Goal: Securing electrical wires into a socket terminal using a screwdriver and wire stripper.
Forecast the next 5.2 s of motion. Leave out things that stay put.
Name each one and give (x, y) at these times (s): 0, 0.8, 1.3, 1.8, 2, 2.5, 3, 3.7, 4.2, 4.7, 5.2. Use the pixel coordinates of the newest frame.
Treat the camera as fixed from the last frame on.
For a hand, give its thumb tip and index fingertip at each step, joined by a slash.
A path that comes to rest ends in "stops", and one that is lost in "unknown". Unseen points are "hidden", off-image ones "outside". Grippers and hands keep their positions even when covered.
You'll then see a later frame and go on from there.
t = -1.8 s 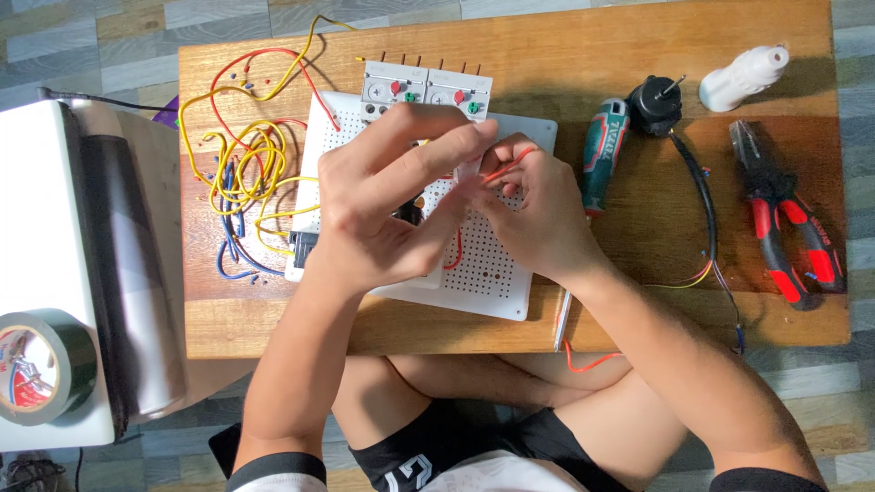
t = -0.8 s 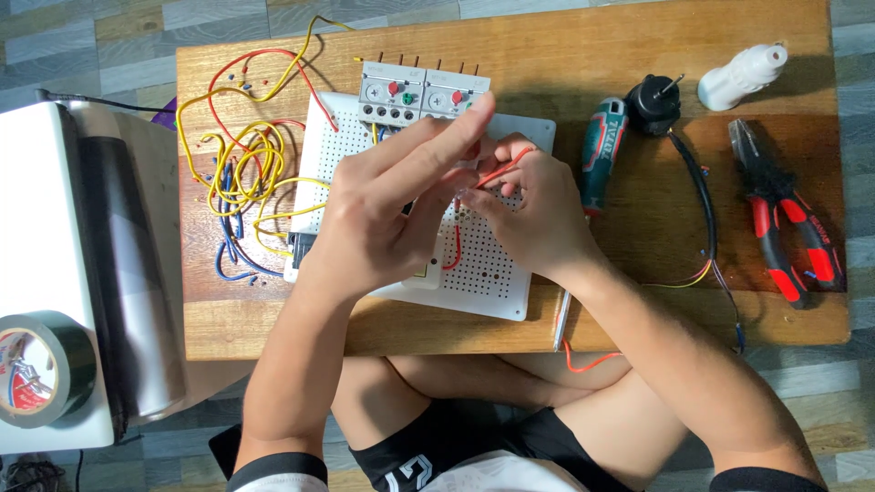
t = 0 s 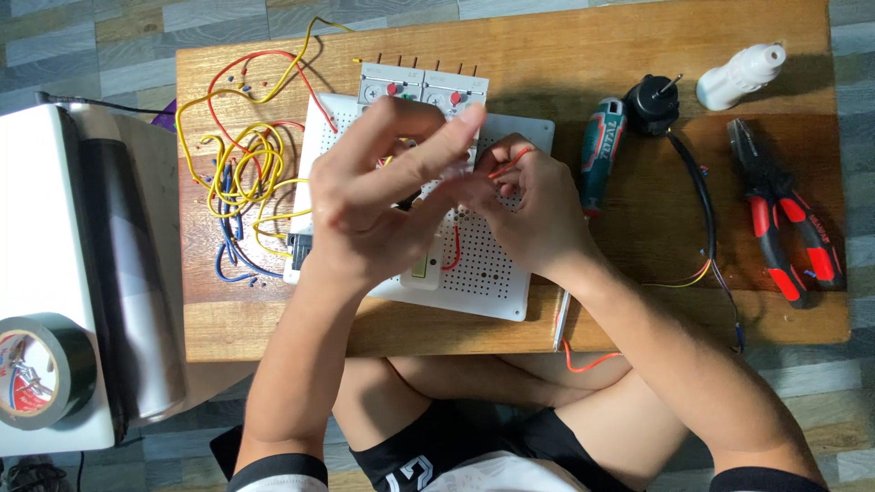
left hand: (487, 184)/(481, 118) (468, 171)/(470, 112) (465, 180)/(482, 113) (469, 175)/(470, 115) (467, 172)/(470, 110) (466, 178)/(479, 120) (470, 159)/(458, 112) (460, 199)/(495, 136) (462, 204)/(496, 137) (456, 201)/(485, 129) (452, 185)/(459, 118)
right hand: (469, 194)/(480, 179) (467, 198)/(478, 180) (464, 191)/(476, 170) (464, 190)/(479, 175) (469, 198)/(476, 183) (469, 196)/(478, 175) (470, 199)/(479, 179) (471, 198)/(474, 183) (462, 194)/(474, 176) (459, 193)/(480, 174) (465, 189)/(472, 159)

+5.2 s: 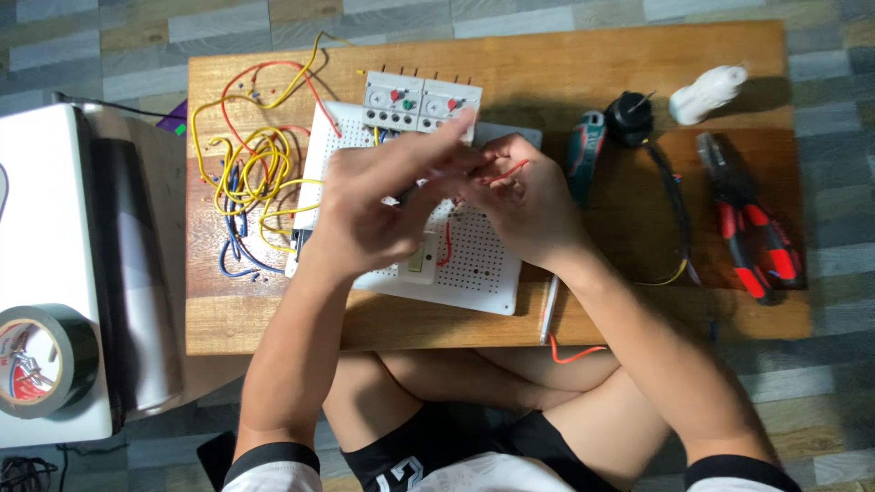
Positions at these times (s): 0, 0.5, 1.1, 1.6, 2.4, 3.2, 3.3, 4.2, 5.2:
clear-handled tester screwdriver: hidden (457, 230) (544, 291) (521, 265) stops
black lamp socket body: (393, 213) (393, 213) (393, 213) (393, 213) (387, 223) hidden hidden hidden (537, 195)
black socket cap: hidden hidden (394, 187) (394, 187) (394, 187) (418, 190) (419, 185) (421, 170) (449, 203)
red wire lead: (503, 175) (488, 183) (476, 184) (468, 194) (458, 209) (424, 222) (424, 222) hidden hidden
yellow socket wire: hidden hidden (365, 201) (365, 201) hidden (464, 213) (463, 213) (489, 199) (504, 208)
left hand: (453, 181)/(462, 117) (482, 232)/(453, 226) (529, 243)/(549, 200) (361, 264)/(371, 220) (427, 222)/(389, 176) (506, 243)/(510, 193) (504, 242)/(511, 197) (455, 203)/(458, 186) (436, 234)/(448, 229)
right hand: (462, 193)/(468, 166) (491, 180)/(505, 142) (500, 132)/(512, 118) (483, 184)/(480, 157) (463, 190)/(458, 181) (513, 244)/(480, 181) (504, 233)/(483, 180) (499, 193)/(480, 173) (495, 188)/(475, 176)

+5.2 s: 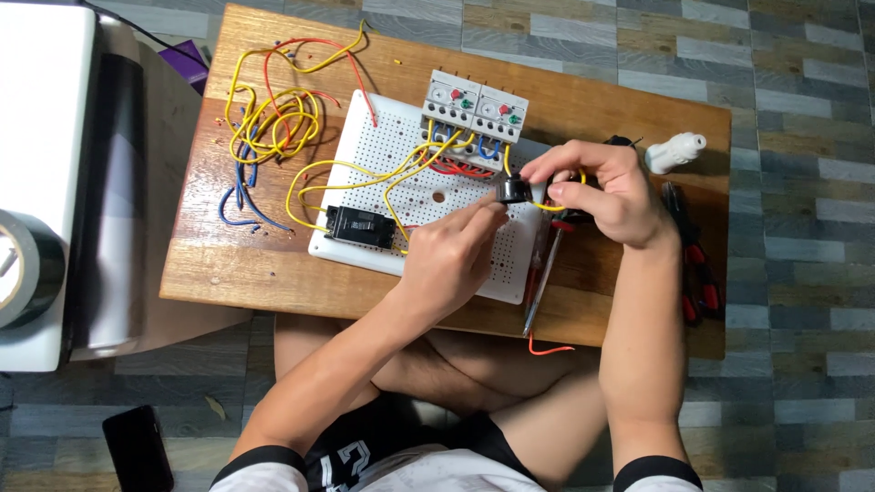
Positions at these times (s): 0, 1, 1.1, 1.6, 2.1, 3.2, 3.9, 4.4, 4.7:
black lamp socket body: (571, 205) (588, 206) (589, 199) (595, 209) (594, 209) (577, 203) (584, 207) (594, 215) (599, 207)
black socket cap: (514, 191) (552, 198) (551, 191) (545, 209) (540, 207) (532, 193) (549, 187) (561, 184) (560, 178)
red wire lead: hidden (517, 213) (517, 205) (512, 202) (513, 201) (503, 194) (513, 186) (518, 193) (521, 198)
yellow socket wire: (552, 208) (593, 207) (597, 200) (600, 209) (596, 211) (583, 211) (565, 217) (579, 217) (593, 207)
left hand: (495, 218)/(509, 215) (502, 220)/(513, 220) (501, 214)/(513, 213) (486, 210)/(488, 209) (490, 211)/(490, 210) (489, 193)/(498, 176) (504, 206)/(521, 168) (537, 213)/(544, 163) (538, 208)/(544, 165)
right hand: (550, 189)/(532, 176) (540, 229)/(547, 180) (551, 227)/(555, 178) (584, 239)/(589, 187) (569, 247)/(586, 187) (540, 237)/(550, 185) (533, 218)/(541, 187) (536, 228)/(547, 184) (555, 203)/(555, 189)

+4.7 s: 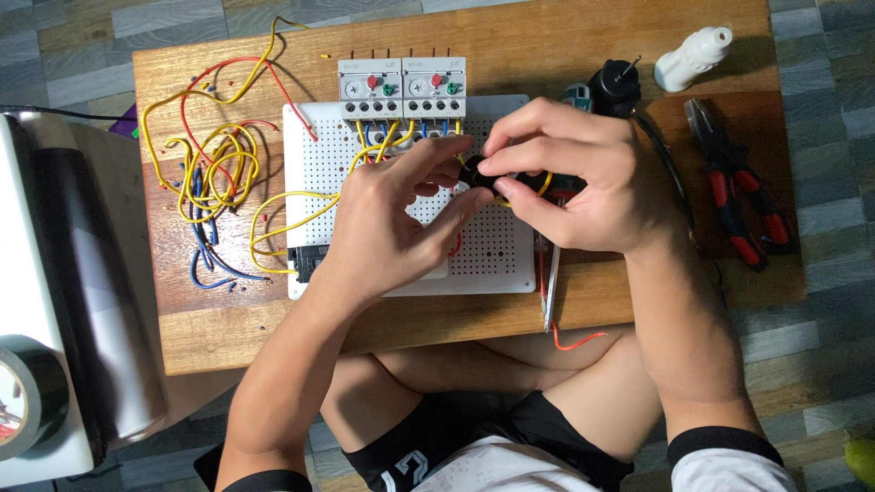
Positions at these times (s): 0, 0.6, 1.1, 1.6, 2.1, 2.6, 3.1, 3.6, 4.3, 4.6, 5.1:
black lamp socket body: (554, 184) (519, 190) (518, 188) (527, 186) (547, 171) (549, 170) (535, 165) (538, 162) (533, 166) (530, 166) (536, 170)
black socket cap: (477, 172) (482, 178) (482, 172) (493, 180) (497, 170) (500, 178) (481, 190) (462, 201) hidden hidden hidden
red wire lead: (448, 198) (455, 208) hidden hidden hidden (513, 180) (506, 176) (488, 178) (500, 177) stops
yellow socket wire: (541, 190) (516, 202) (519, 199) (520, 203) (517, 209) (509, 209) (520, 197) (513, 195) stops
left hand: (479, 200)/(473, 143) (500, 201)/(487, 130) (490, 190)/(487, 123) (485, 191)/(490, 164) (481, 189)/(497, 173) (490, 188)/(499, 177) (488, 186)/(488, 176) (479, 192)/(484, 178) (484, 194)/(483, 172) (488, 194)/(484, 171) (491, 195)/(488, 172)
right hand: (502, 186)/(491, 173) (504, 152)/(506, 172) (505, 152)/(515, 168) (516, 169)/(525, 162) (517, 187)/(531, 177) (537, 195)/(535, 167) (531, 202)/(532, 149) (532, 201)/(535, 145) (535, 190)/(522, 147) (529, 195)/(513, 137) (532, 192)/(517, 150)

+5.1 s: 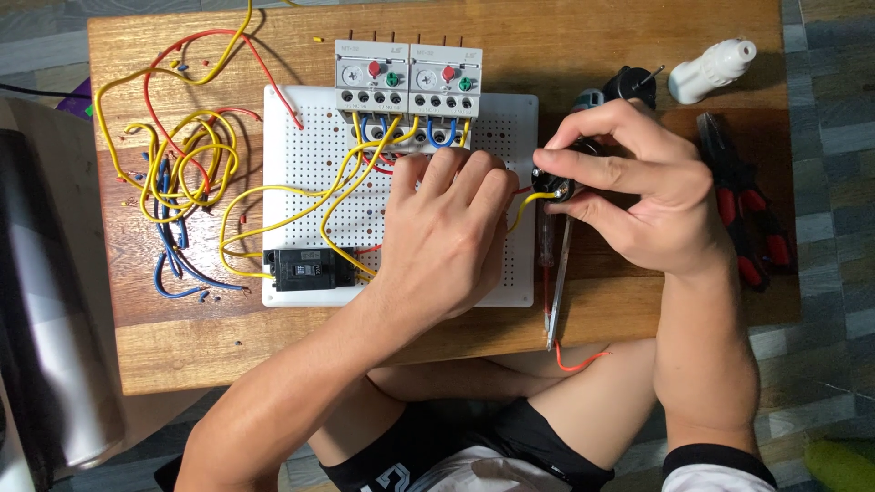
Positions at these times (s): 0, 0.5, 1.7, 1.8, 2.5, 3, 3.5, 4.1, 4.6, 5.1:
black lamp socket body: (555, 182) (552, 182) (554, 183) (554, 184) (545, 190) (539, 214) (540, 216) (537, 218) (530, 208) (529, 200)
red wire lead: (524, 190) (519, 189) (513, 203) (513, 206) (511, 199) hidden hidden hidden (456, 241) (452, 233)
yellow socket wire: (524, 208) (522, 209) (529, 217) (528, 217) (519, 218) hidden hidden hidden (515, 226) (514, 219)
left hand: (507, 208)/(506, 183) (505, 208)/(503, 188) (495, 207)/(498, 200) (494, 207)/(494, 200) (500, 199)/(505, 198) (513, 216)/(519, 204) (506, 209)/(521, 189) (506, 211)/(514, 207) (496, 228)/(506, 197) (496, 212)/(504, 196)
right hand: (548, 204)/(539, 161) (549, 204)/(536, 165) (564, 220)/(537, 147) (567, 218)/(538, 155) (549, 223)/(528, 159) (545, 227)/(524, 190) (535, 226)/(516, 189) (529, 226)/(513, 193) (537, 229)/(531, 173) (536, 218)/(528, 168)

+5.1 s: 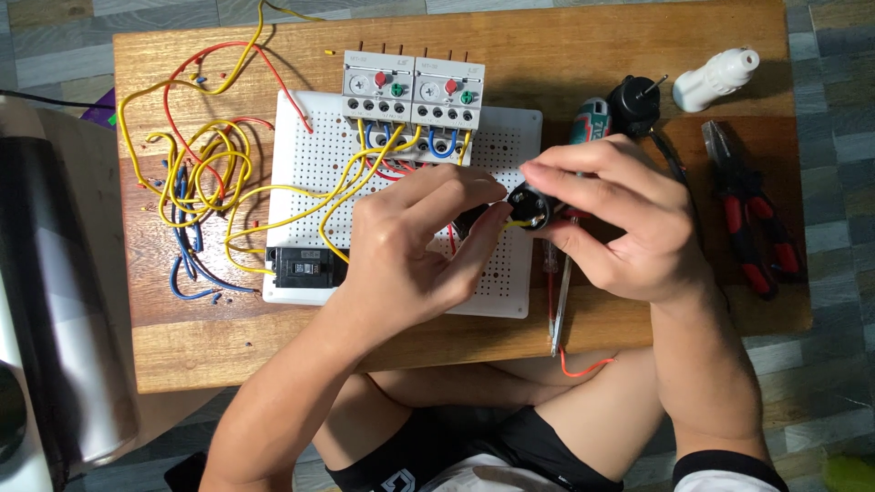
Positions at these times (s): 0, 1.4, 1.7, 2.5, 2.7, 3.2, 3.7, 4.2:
black lamp socket body: (529, 206) (527, 163) (537, 139) (536, 151) (543, 158) (538, 166) (542, 187) (533, 208)
black socket cap: (469, 221) (509, 236) (509, 236) (509, 236) (511, 242) hidden hidden hidden
red wire lead: (451, 238) (459, 259) (459, 259) (496, 226) (506, 217) (502, 211) stops
yellow socket wire: (514, 224) (492, 197) (508, 187) (506, 194) (513, 197) (512, 206) (513, 220) (502, 230)
left hand: (493, 217)/(500, 202) (761, 457)/(786, 439) (608, 410)/(618, 373) (495, 250)/(494, 234) (483, 241)/(502, 229) (489, 203)/(496, 204) (494, 196)/(497, 206) (493, 218)/(493, 200)
right hand: (537, 224)/(527, 174) (509, 199)/(509, 140) (527, 175)/(521, 118) (526, 188)/(523, 132) (531, 191)/(527, 138) (525, 200)/(521, 147) (526, 211)/(525, 163) (539, 240)/(518, 177)

